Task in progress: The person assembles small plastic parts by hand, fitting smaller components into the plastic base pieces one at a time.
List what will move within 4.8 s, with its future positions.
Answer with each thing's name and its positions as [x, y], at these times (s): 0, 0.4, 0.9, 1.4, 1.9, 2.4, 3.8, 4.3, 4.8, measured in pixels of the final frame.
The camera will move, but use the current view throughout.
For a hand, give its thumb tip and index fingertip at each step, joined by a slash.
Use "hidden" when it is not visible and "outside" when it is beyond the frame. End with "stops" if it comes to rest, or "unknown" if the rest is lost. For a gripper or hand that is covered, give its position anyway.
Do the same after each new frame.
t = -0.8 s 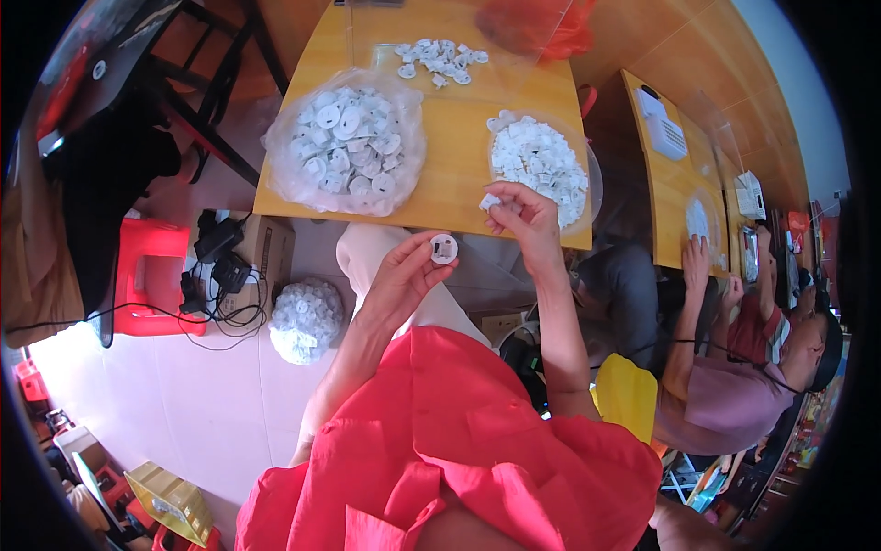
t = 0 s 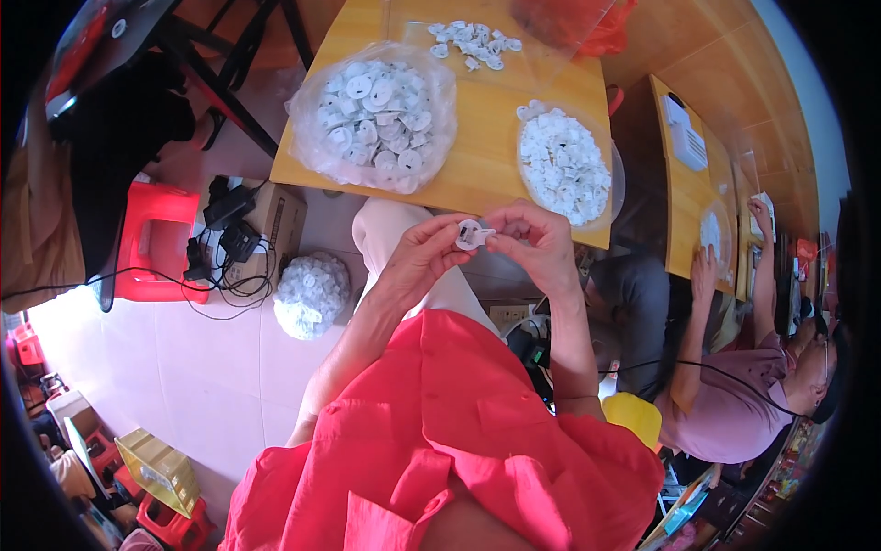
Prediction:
round white plastic base: hidden hidden hidden hidden hidden hidden [540, 160] [476, 226] [472, 235]
left hand: [451, 223]/[470, 215] [457, 228]/[473, 220] [458, 232]/[473, 224] [459, 235]/[472, 223] [455, 235]/[462, 225] [451, 234]/[458, 226] [448, 225]/[454, 206] [457, 215]/[475, 203] [455, 218]/[476, 217]
right hand: [491, 242]/[485, 223] [481, 246]/[478, 232] [482, 247]/[478, 236] [473, 241]/[474, 230] [465, 237]/[473, 234] [465, 235]/[468, 232] [546, 162]/[547, 155] [496, 215]/[489, 209] [560, 184]/[560, 174]

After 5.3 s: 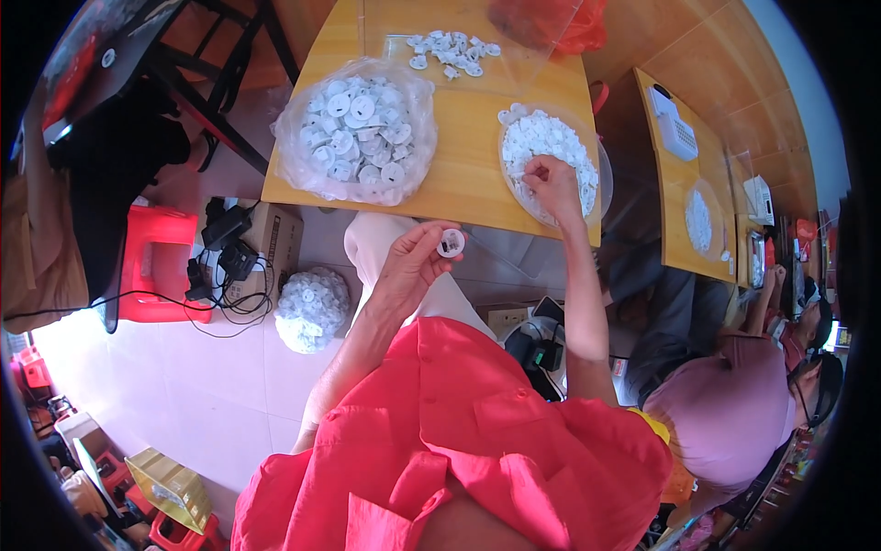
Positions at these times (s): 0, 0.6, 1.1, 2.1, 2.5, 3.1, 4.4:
small white plastic insert: hidden [520, 186] [487, 215] [458, 252] hidden hidden hidden
right hand: [529, 179]/[529, 170] [526, 181]/[518, 174] [492, 219]/[486, 205] [468, 252]/[463, 239] [461, 260]/[453, 251] [461, 254]/[454, 245] [455, 242]/[458, 226]

